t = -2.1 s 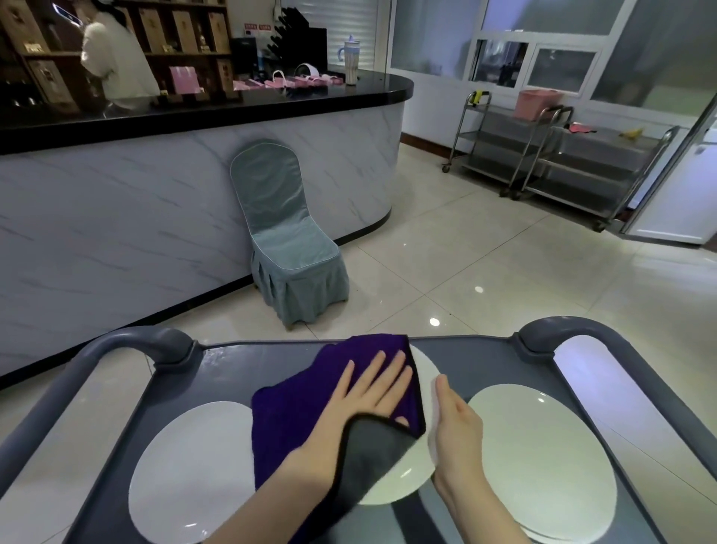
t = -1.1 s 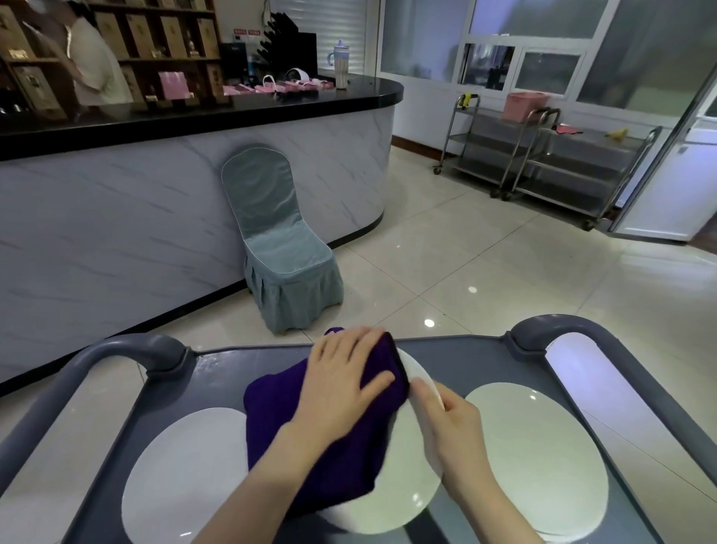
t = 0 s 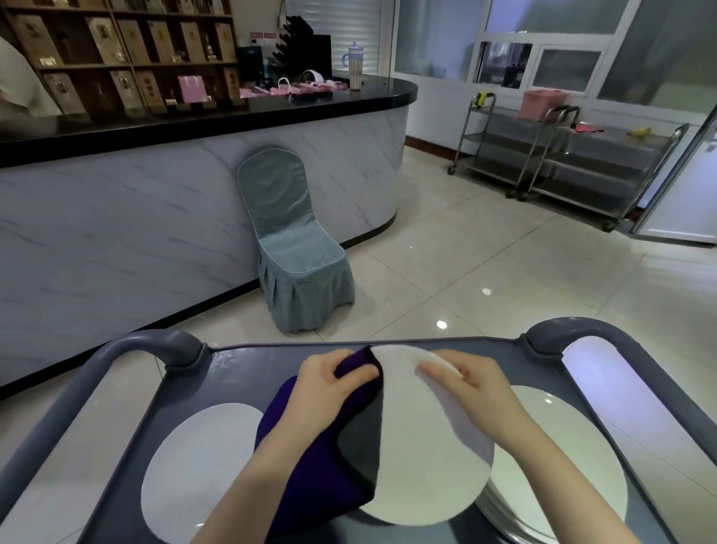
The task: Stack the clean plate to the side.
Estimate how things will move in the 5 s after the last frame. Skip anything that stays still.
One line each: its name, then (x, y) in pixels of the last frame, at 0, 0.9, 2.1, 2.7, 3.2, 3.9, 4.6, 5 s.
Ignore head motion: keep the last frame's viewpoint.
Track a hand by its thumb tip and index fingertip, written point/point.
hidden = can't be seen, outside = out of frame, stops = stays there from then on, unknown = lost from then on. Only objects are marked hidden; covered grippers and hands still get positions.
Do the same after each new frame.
white round plate: (410, 435) (395, 380) (393, 398) (384, 388) (393, 437) (395, 439) (385, 387) (380, 377)
purple and gray cloth: (325, 446) (322, 446) (314, 454) (311, 453) (318, 442) (313, 453) (312, 444) (299, 434)
left hand: (374, 366)/(370, 379) (332, 352)/(342, 371) (332, 364)/(344, 372) (325, 363)/(333, 379) (368, 368)/(365, 377) (355, 376)/(354, 384) (326, 356)/(334, 365) (320, 336)/(323, 355)
right hand: (423, 360)/(418, 377) (450, 362)/(443, 358) (434, 341)/(432, 367) (437, 345)/(437, 382) (386, 361)/(418, 381) (396, 361)/(425, 389) (427, 327)/(432, 362) (411, 317)/(408, 326)

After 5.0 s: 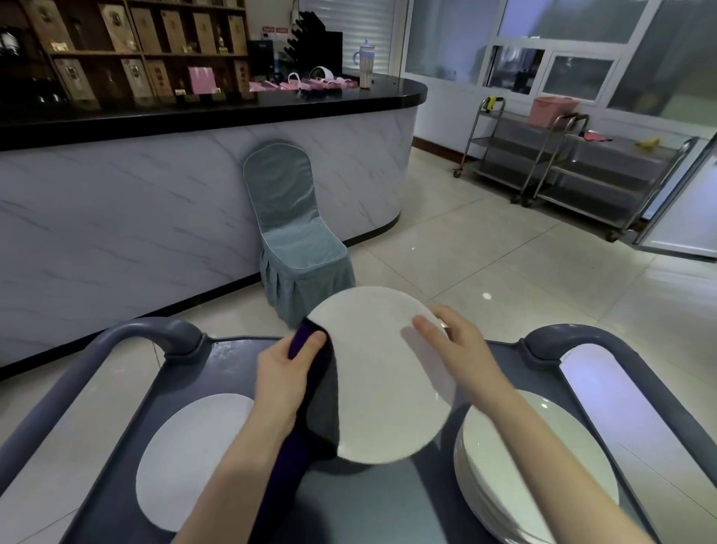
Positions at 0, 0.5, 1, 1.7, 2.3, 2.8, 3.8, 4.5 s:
white round plate: (379, 374) (370, 374) (378, 391) (380, 390) (393, 386) (388, 395) (415, 378) (406, 377)
purple and gray cloth: (296, 426) (310, 447) (295, 453) (286, 446) (344, 399) (340, 411) (309, 445) (315, 455)
left hand: (321, 331)/(323, 349) (313, 359)/(322, 369) (324, 370)/(332, 379) (315, 352)/(324, 366) (401, 380)/(415, 335) (397, 371)/(402, 324) (368, 396)/(358, 350) (384, 432)/(375, 375)
right hand: (412, 316)/(409, 325) (419, 353)/(405, 362) (423, 335)/(435, 364) (390, 435)/(365, 412) (424, 349)/(396, 355) (421, 353)/(394, 357) (475, 343)/(446, 348) (465, 341)/(436, 348)

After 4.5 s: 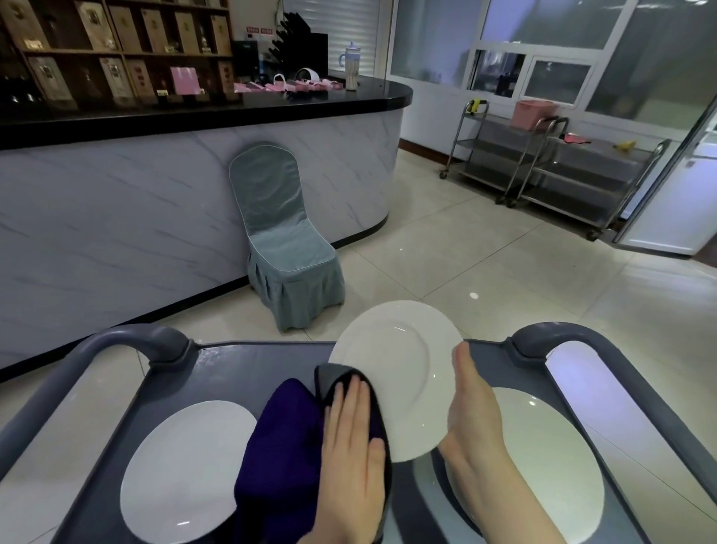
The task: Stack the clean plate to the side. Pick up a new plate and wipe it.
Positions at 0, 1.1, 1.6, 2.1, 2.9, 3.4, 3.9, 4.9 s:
white round plate: (397, 379) (386, 409) (385, 393) (392, 402) (413, 385) (291, 415) (209, 450) (199, 468)
purple and gray cloth: (307, 460) (306, 437) (319, 454) (333, 451) (307, 463) (304, 485) stops
left hand: (376, 434)/(366, 378) (351, 368)/(349, 332) (385, 429)/(391, 370) (397, 411)/(407, 366) (360, 439)/(367, 426) (235, 414)/(235, 396) (137, 485)/(137, 453) (127, 508)/(124, 475)
right hand: (454, 341)/(427, 349) (428, 362)/(402, 379) (432, 356)/(406, 364) (438, 362)/(411, 373) (439, 345)/(448, 381) (251, 457)/(251, 436) (259, 436)/(259, 421) (257, 448)/(249, 430)

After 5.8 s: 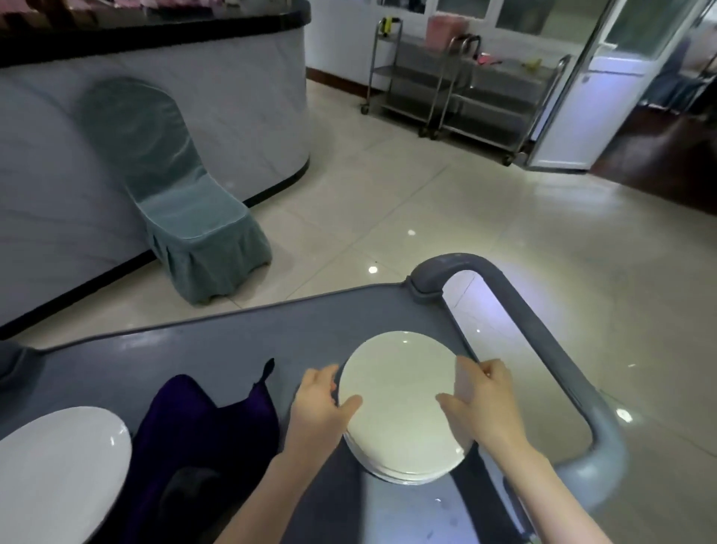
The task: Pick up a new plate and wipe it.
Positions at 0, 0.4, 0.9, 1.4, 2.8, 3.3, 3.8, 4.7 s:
white round plate: (406, 402) (400, 402) (319, 394) (282, 406) (283, 381) (289, 367) (285, 374) (301, 369)
purple and gray cloth: (196, 466) (196, 466) (196, 466) (157, 486) (232, 432) (207, 442) (189, 436) (188, 451)
left hand: (359, 399)/(349, 377) (351, 405)/(353, 375) (243, 423)/(246, 384) (164, 402)/(157, 385) (266, 447)/(301, 403) (252, 456)/(268, 397) (243, 394)/(241, 340) (257, 451)/(267, 388)
right hand: (441, 400)/(457, 367) (439, 396)/(457, 355) (351, 366)/(345, 347) (297, 356)/(284, 360) (312, 336)/(309, 369) (329, 322)/(326, 354) (320, 321)/(318, 364) (344, 327)/(331, 364)

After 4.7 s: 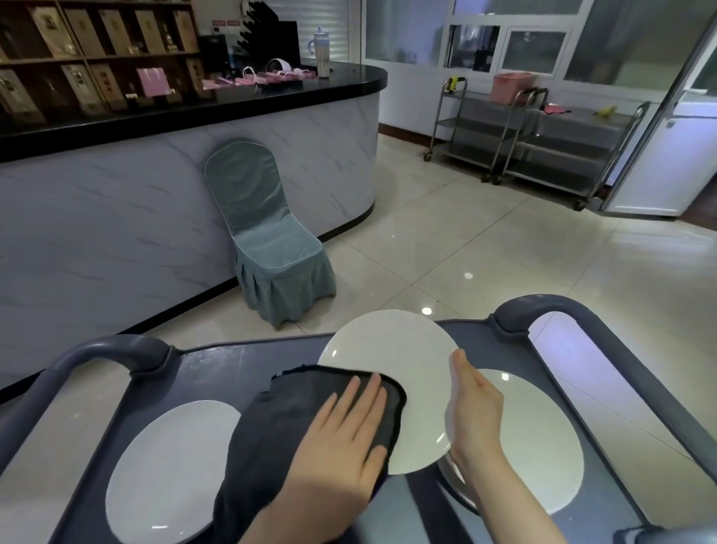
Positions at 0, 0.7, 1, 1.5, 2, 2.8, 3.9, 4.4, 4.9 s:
white round plate: (391, 391) (391, 444) (401, 417) (392, 428) (384, 448) (373, 430) (372, 421) (351, 366) (363, 425)
purple and gray cloth: (305, 449) (317, 450) (310, 456) (302, 460) (298, 464) (279, 451) (285, 453) (300, 447) (278, 440)
left hand: (373, 454)/(379, 399) (385, 368)/(372, 359) (337, 359)/(341, 367) (354, 359)/(351, 369) (355, 374)/(342, 386) (336, 363)/(330, 378) (316, 370)/(311, 389) (289, 361)/(304, 373) (333, 354)/(318, 369)
right hand: (453, 349)/(438, 383) (388, 362)/(402, 387) (412, 343)/(429, 372) (389, 358)/(395, 378) (376, 371)/(381, 392) (372, 358)/(385, 374) (392, 350)/(408, 380) (411, 336)/(404, 373) (360, 346)/(395, 363)

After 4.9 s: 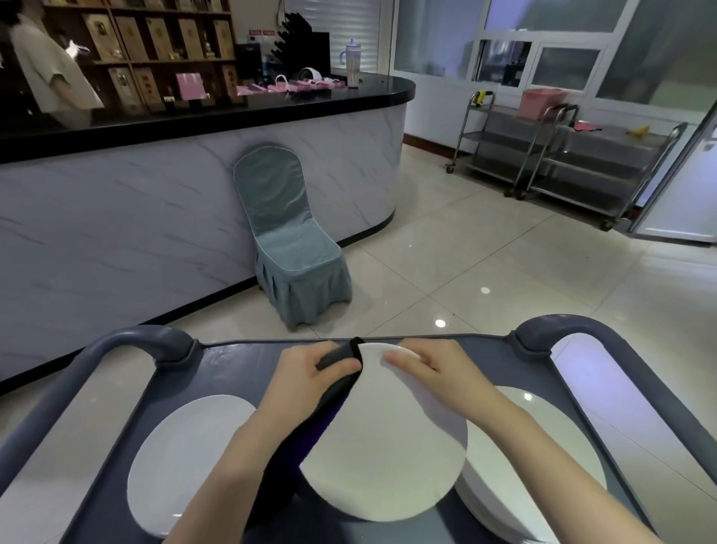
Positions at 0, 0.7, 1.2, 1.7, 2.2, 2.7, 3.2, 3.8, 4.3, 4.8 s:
white round plate: (383, 432) (388, 449) (370, 386) (386, 445) (391, 449) (366, 362) (383, 435) (357, 372) (369, 379) (379, 392)
purple and gray cloth: (300, 440) (306, 456) (308, 458) (298, 440) (304, 457) (324, 444) (296, 447) (317, 446) (301, 442) (330, 406)
left hand: (357, 359)/(340, 373) (360, 380)/(347, 388) (308, 378)/(320, 395) (355, 374)/(343, 392) (347, 383)/(341, 396) (304, 361)/(321, 374) (345, 366)/(336, 386) (296, 370)/(311, 380) (300, 344)/(316, 351) (366, 342)/(353, 295)
right hand: (384, 353)/(419, 373) (388, 366)/(413, 396) (429, 370)/(417, 387) (374, 362)/(403, 383) (389, 364)/(408, 391) (440, 348)/(417, 361) (377, 353)/(416, 369) (412, 371)/(407, 361) (408, 416)/(361, 397) (390, 361)/(374, 387)

